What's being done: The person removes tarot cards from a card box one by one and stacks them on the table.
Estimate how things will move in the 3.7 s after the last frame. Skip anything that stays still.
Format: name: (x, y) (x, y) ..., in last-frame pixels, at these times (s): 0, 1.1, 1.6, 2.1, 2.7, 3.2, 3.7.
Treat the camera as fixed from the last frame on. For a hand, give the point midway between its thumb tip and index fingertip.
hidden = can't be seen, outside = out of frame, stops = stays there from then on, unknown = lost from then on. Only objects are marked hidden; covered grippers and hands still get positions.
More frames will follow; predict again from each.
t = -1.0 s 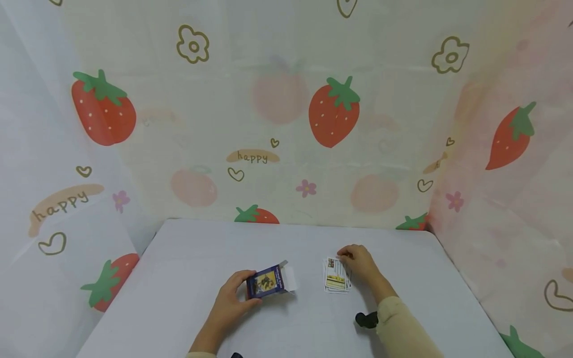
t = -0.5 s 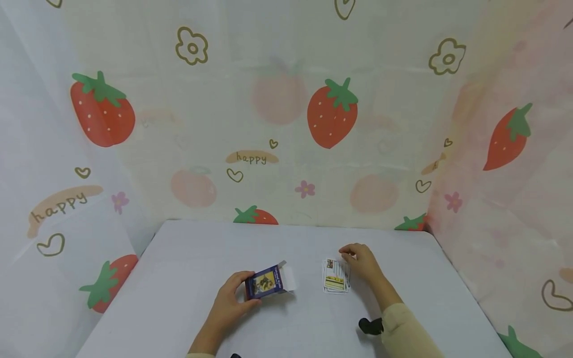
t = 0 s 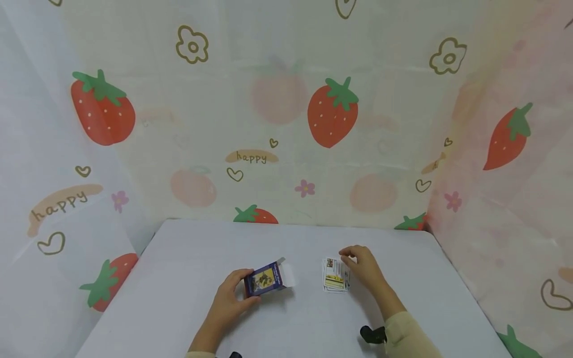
purple tarot card box: (264, 279) (266, 277) (272, 271) (279, 268) (283, 270) stops
left hand: (256, 276) (258, 275) (263, 268) (269, 264) (273, 264) stops
right hand: (334, 250) (333, 264) (337, 273) (339, 278) (341, 282) (342, 283) (345, 284)

